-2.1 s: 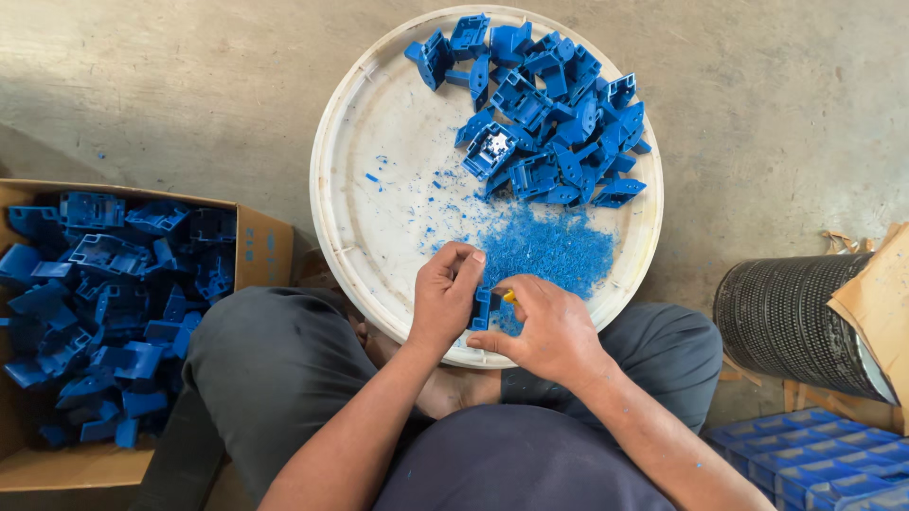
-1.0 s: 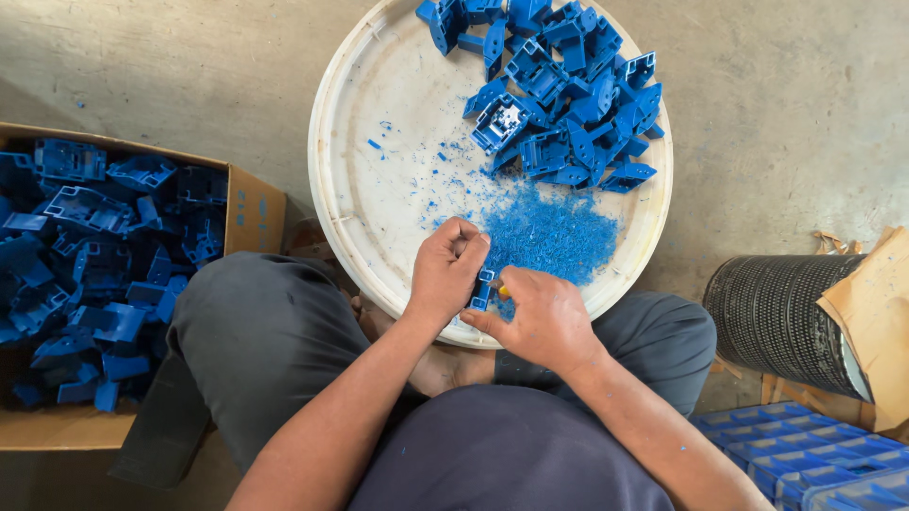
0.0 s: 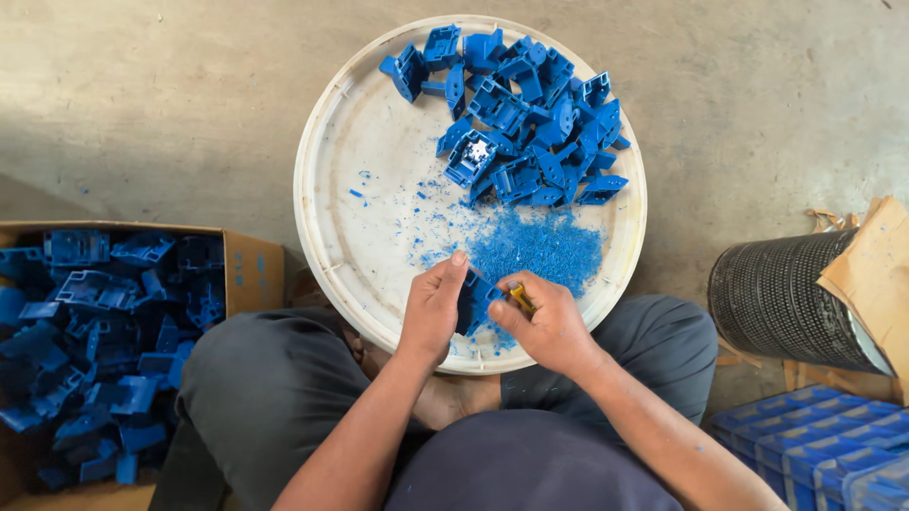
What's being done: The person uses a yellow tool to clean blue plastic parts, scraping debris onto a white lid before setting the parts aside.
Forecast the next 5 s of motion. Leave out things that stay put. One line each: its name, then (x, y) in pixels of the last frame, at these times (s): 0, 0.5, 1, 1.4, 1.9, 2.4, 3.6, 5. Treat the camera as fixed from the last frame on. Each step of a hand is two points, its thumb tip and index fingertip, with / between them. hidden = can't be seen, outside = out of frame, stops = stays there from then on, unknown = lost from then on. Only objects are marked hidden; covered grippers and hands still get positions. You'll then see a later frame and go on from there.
blue plastic part: (476, 301) (477, 305) (476, 304) (476, 308) (473, 299) (473, 301) (473, 281) (473, 307)
yellow scraping tool: (521, 298) (511, 298) (510, 298) (506, 306) (494, 331) (502, 302) stops
left hand: (459, 258)/(478, 287) (459, 261)/(472, 287) (460, 262)/(471, 289) (463, 265)/(471, 293) (449, 259)/(455, 291) (457, 266)/(459, 296) (462, 290)/(466, 284) (466, 265)/(473, 285)
right hand: (490, 309)/(501, 292) (474, 325)/(508, 301) (473, 322)/(511, 304) (468, 335)/(509, 312) (462, 346)/(495, 344) (470, 326)/(506, 304) (470, 319)/(501, 307) (463, 351)/(495, 302)

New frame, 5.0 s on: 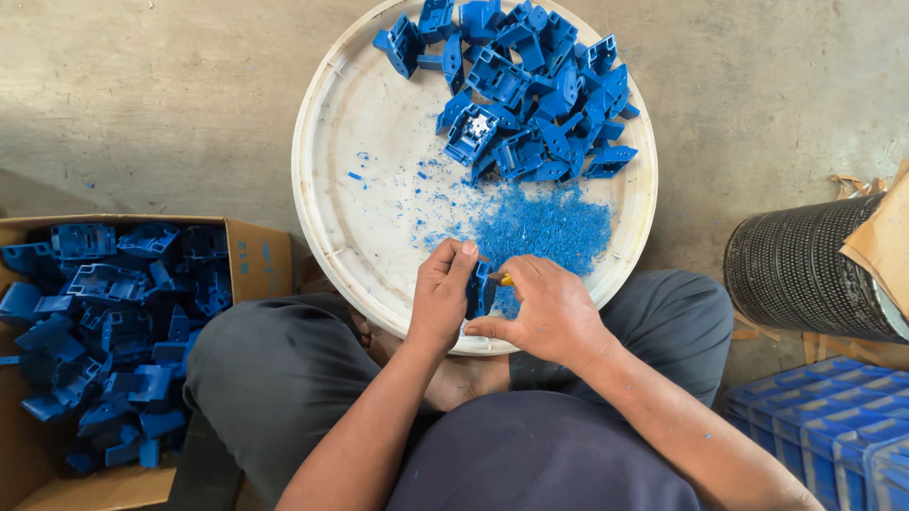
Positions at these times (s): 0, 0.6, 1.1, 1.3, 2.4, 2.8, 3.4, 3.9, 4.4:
blue plastic part: (479, 288) (480, 288) (479, 288) (479, 287) (477, 284) (475, 282) (465, 271) stops
yellow scraping tool: (506, 280) (505, 283) (505, 284) (503, 288) (499, 287) (497, 295) (504, 307) (509, 288) (500, 282)
left hand: (470, 246)/(478, 266) (473, 246)/(478, 268) (472, 245)/(472, 271) (472, 244)/(472, 270) (465, 241)/(466, 269) (462, 240)/(464, 267) (434, 237)/(447, 249) (436, 244)/(448, 246) (433, 237)/(453, 245)
right hand: (469, 333)/(501, 282) (469, 333)/(502, 281) (471, 329)/(507, 286) (469, 326)/(502, 289) (463, 323)/(502, 291) (460, 325)/(502, 300) (468, 321)/(509, 318) (475, 297)/(508, 300) (498, 283)/(503, 293)

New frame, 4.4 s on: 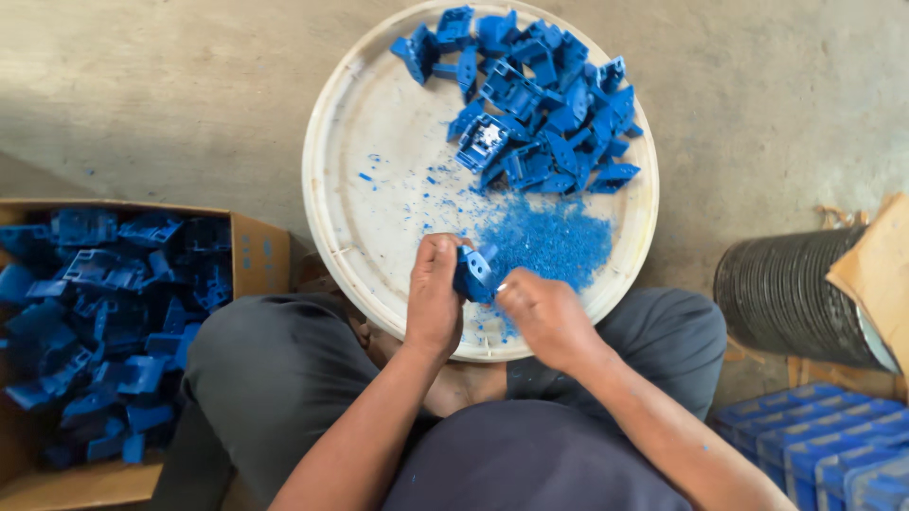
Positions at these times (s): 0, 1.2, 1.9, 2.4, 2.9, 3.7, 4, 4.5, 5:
blue plastic part: (473, 273) (475, 284) stops
left hand: (442, 241)/(460, 250) (465, 241)/(464, 261) (458, 242)/(456, 269) (461, 240)/(458, 268) (467, 247)/(463, 274) (478, 249)/(467, 276) (482, 251)/(468, 279) (478, 252)/(473, 275) (468, 252)/(467, 275)
right hand: (502, 291)/(506, 300) (486, 311)/(498, 275) (474, 326)/(497, 291) (469, 324)/(498, 300) (469, 319)/(492, 290) (468, 334)/(497, 300) (471, 337)/(508, 318) (466, 340)/(506, 314) (487, 308)/(502, 293)

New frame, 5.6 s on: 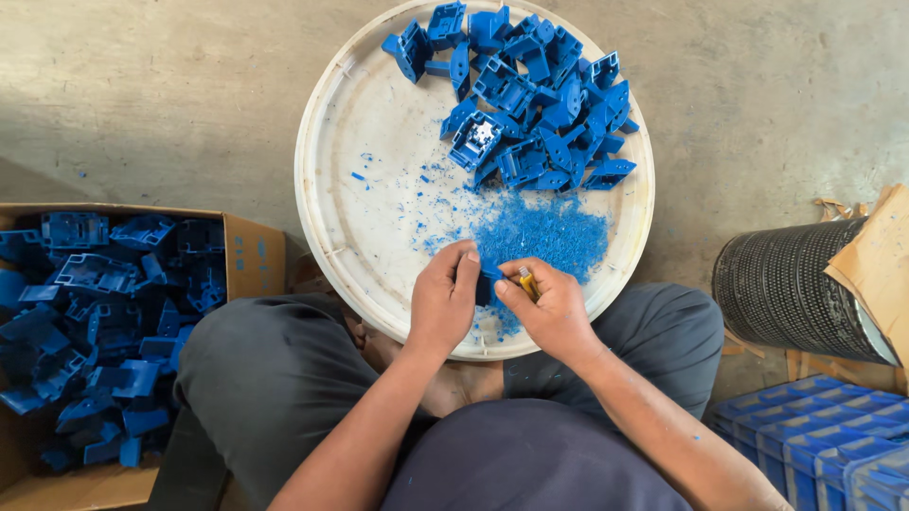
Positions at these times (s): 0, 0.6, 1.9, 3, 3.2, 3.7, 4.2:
blue plastic part: (486, 284) (475, 300) stops
yellow scraping tool: (527, 284) (503, 291) (498, 306) (512, 303) (504, 298) (498, 303) (499, 304)
left hand: (472, 253)/(473, 244) (474, 260)/(475, 262) (478, 269)/(472, 267) (476, 260)/(466, 259) (478, 268)/(472, 264) stops
right hand: (501, 287)/(504, 273) (468, 341)/(491, 288) (462, 338)/(503, 315) (476, 336)/(508, 313) (468, 345)/(499, 303) (461, 340)/(499, 308) (460, 339)/(498, 309)

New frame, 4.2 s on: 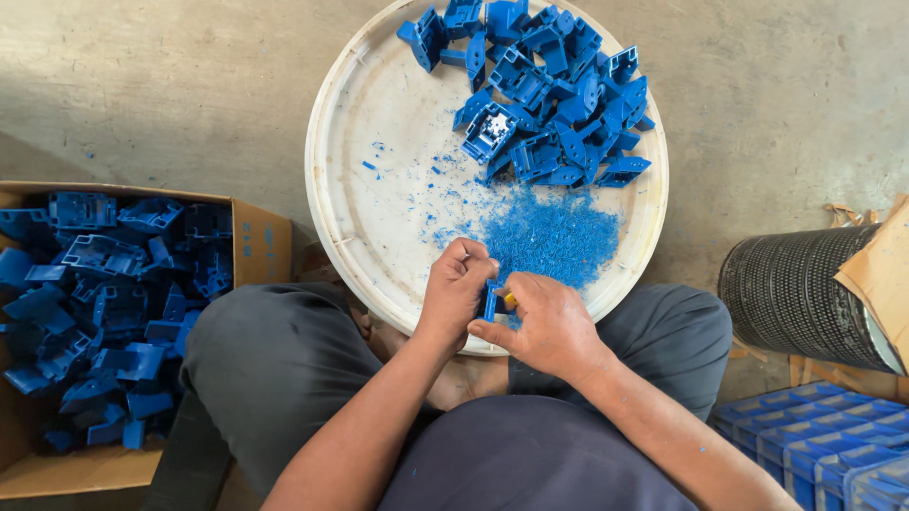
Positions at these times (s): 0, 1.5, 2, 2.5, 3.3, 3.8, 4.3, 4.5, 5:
yellow scraping tool: (510, 299) (507, 305) (505, 307) (503, 313) (532, 275) (529, 280) (517, 291) (522, 285) (516, 291)
left hand: (493, 265)/(486, 260) (491, 261)/(479, 258) (489, 260)/(477, 259) (487, 258)/(475, 257) (485, 245)/(492, 267) (488, 247)/(489, 273) (492, 248)/(493, 275) (488, 249)/(487, 277) (493, 242)/(488, 275)
right hand: (470, 332)/(508, 304) (467, 329)/(513, 313) (467, 326)/(517, 316) (467, 326)/(514, 322) (500, 298)/(525, 283) (488, 314)/(523, 279) (479, 319)/(519, 290) (480, 323)/(524, 292) (479, 318)/(522, 301)

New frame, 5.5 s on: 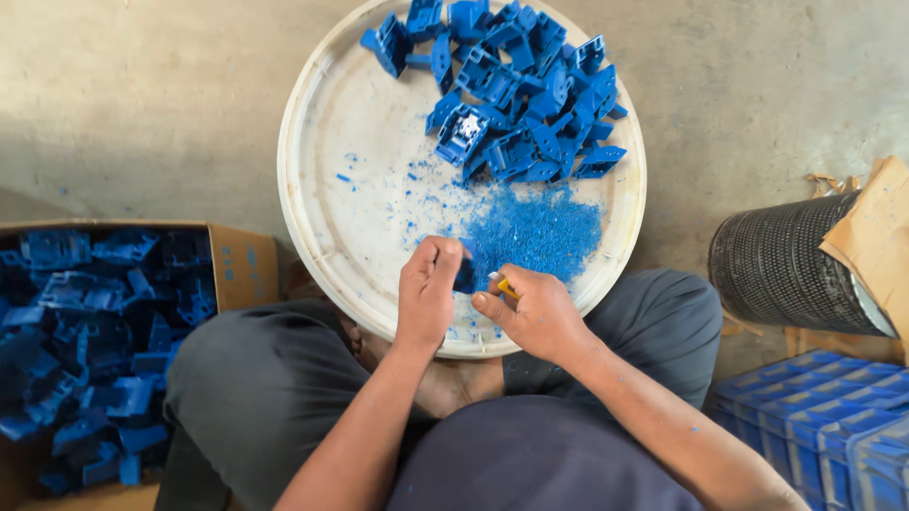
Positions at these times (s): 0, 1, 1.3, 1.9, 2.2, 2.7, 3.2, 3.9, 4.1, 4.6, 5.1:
blue plastic part: (463, 273) (463, 272) (458, 289) stops
yellow scraping tool: (504, 285) (498, 301) (492, 296) (483, 299) (484, 299) (502, 298) (487, 301) (505, 299) (504, 298) (494, 275) (495, 287)
left hand: (453, 244)/(464, 257) (473, 256)/(468, 263) (443, 241)/(456, 268) (458, 246)/(457, 274) (459, 247)/(458, 275) (458, 247)/(457, 275) (462, 248)/(462, 277) (464, 250)/(459, 278) (465, 250)/(459, 281) (461, 246)/(460, 267) (472, 252)/(466, 275)
right hand: (473, 302)/(499, 298) (475, 302)/(501, 310) (496, 291)/(486, 297) (480, 303)/(475, 295) (481, 304)/(477, 296) (476, 307)/(477, 290) (483, 308)/(478, 297) (479, 311)/(480, 291) (478, 307)/(483, 288) (499, 284)/(490, 271) (458, 328)/(486, 289)

